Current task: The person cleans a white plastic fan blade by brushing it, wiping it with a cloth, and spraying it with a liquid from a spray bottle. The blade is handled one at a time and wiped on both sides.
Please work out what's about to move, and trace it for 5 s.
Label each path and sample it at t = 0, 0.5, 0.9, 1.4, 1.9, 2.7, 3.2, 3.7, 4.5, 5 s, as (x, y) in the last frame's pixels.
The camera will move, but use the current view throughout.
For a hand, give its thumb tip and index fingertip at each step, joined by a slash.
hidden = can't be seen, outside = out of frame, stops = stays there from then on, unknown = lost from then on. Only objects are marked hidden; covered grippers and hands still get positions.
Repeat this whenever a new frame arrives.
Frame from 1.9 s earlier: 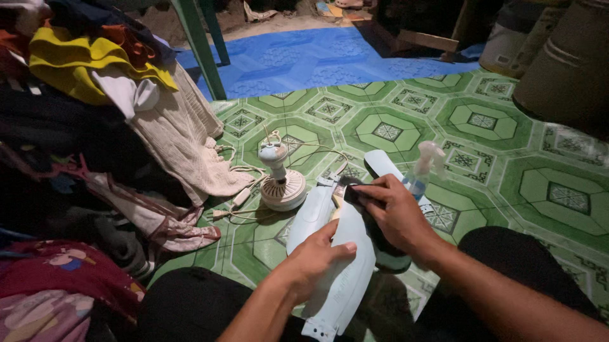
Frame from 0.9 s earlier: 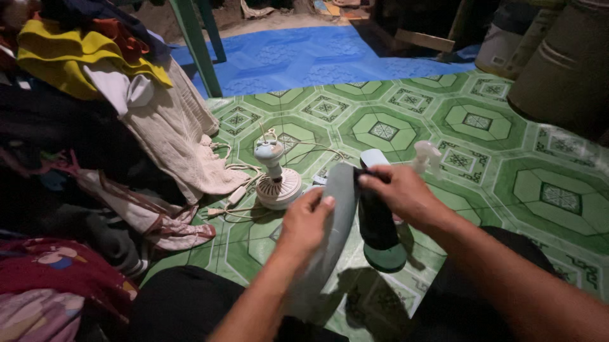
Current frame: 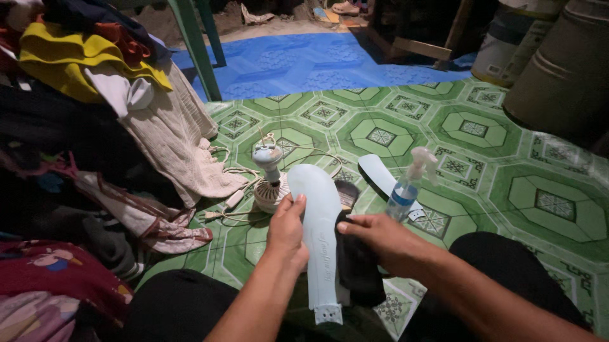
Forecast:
white plastic fan blade: (322, 237) (299, 199) (312, 252) (327, 261) (327, 268) (329, 262) (303, 247) (322, 257) (332, 243) (311, 222)
black cloth: (360, 266) (355, 272) (372, 225) (356, 221) (344, 228) (369, 228) (368, 225) (361, 226) (356, 238) (352, 274)
left hand: (302, 196)/(308, 190) (320, 196)/(307, 198) (275, 201)/(326, 206) (297, 196)/(343, 215) (309, 200)/(350, 219) (320, 204)/(348, 229) (265, 193)/(311, 198) (317, 199)/(342, 229) (321, 206)/(329, 211) (295, 187)/(304, 186)
right hand: (341, 229)/(333, 235) (334, 243)/(335, 234) (356, 199)/(356, 194) (337, 196)/(336, 187) (332, 208)/(331, 197) (358, 189)/(352, 195) (375, 187)/(366, 193) (358, 197)/(353, 197) (350, 206)/(346, 211) (329, 246)/(330, 252)

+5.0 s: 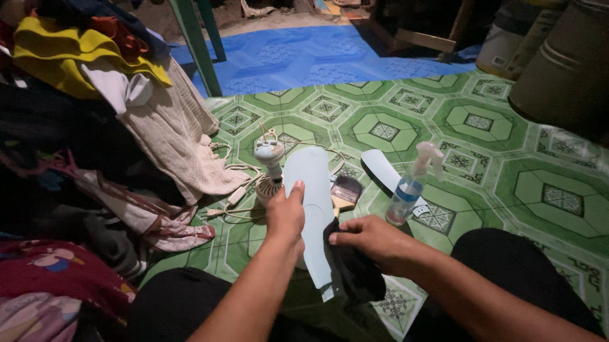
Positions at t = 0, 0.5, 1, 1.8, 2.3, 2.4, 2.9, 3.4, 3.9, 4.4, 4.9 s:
white plastic fan blade: (315, 217) (321, 210) (328, 191) (377, 155) (387, 155) (390, 158) stops
white plastic fan blade: (385, 174) (385, 174) (385, 174) hidden hidden hidden (387, 166) (381, 151) (308, 174) (307, 237) (292, 241)
black cloth: (356, 269) (360, 262) (374, 242) (390, 201) (389, 199) (389, 199) (389, 204) (396, 207) (382, 221) (361, 245) (352, 276)
left hand: (299, 181)/(308, 180) (319, 206)/(324, 205) (327, 194)/(330, 190) (364, 156)/(366, 157) (380, 161)/(381, 163) (382, 163)/(382, 165) (374, 163)/(357, 165) (360, 146)/(348, 129) (289, 164)/(295, 168) (294, 200)/(330, 208) (283, 198)/(321, 199)
right hand: (333, 241)/(333, 247) (341, 232)/(341, 240) (356, 217)/(356, 225) (367, 232)/(373, 238) (368, 232)/(373, 238) (368, 232)/(373, 238) (366, 236)/(371, 241) (370, 233)/(375, 239) (363, 227)/(365, 229) (351, 239)/(352, 228) (362, 217)/(365, 221)

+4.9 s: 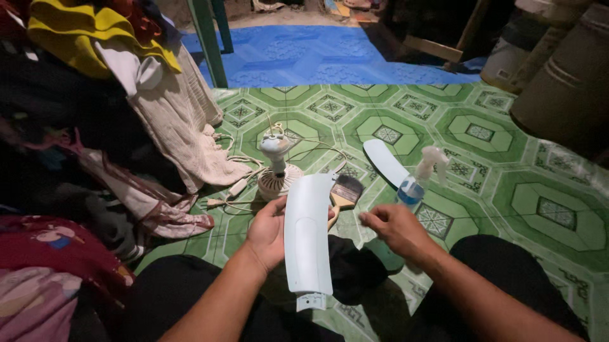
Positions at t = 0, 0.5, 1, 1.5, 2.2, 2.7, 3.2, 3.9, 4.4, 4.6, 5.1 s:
white plastic fan blade: (308, 239) (308, 248) (308, 248) (308, 248) (320, 259) (317, 249) (319, 248) (313, 236) (308, 215) (310, 220) (312, 220)
clear spray bottle: (413, 189) (410, 191) (411, 190) (397, 194) (345, 221) (379, 192) (385, 209) (381, 231) (382, 240) stops
left hand: (287, 197)/(324, 200) (292, 203)/(325, 204) (292, 204)/(323, 207) (291, 205)/(323, 209) (300, 218)/(326, 223) (294, 216)/(317, 216) (292, 213)/(322, 215) (282, 201)/(311, 201) (280, 202)/(299, 197) stops
right hand: (362, 220)/(365, 224) (404, 202)/(415, 205) (400, 190)/(416, 174) (390, 189)/(403, 176) (338, 234)/(343, 209) (373, 182)/(375, 167) (375, 184)/(375, 180) (353, 199)/(361, 186) (338, 223)/(337, 218) (338, 222)/(342, 223) (344, 218)/(340, 212)

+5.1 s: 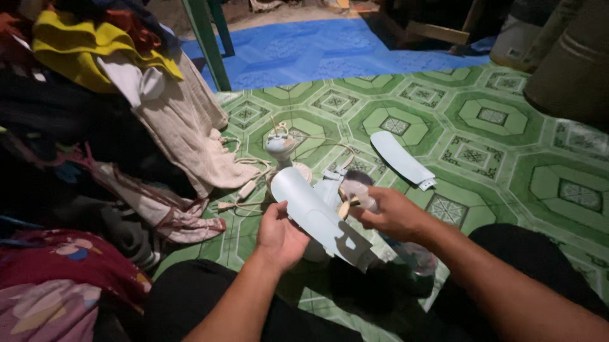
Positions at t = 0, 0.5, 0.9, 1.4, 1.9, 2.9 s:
white plastic fan blade: (319, 217) (316, 215) (329, 231) (320, 218) (324, 222) (286, 194)
left hand: (286, 201)/(308, 195) (283, 200)/(307, 195) (294, 201)/(322, 200) (286, 196)/(311, 192) (292, 199)/(316, 196) (243, 191)/(257, 180)
right hand: (351, 212)/(347, 206) (346, 216)/(355, 219) (346, 213)/(344, 207) (345, 216)/(354, 219) (347, 208)/(353, 214) (348, 215)/(346, 210)

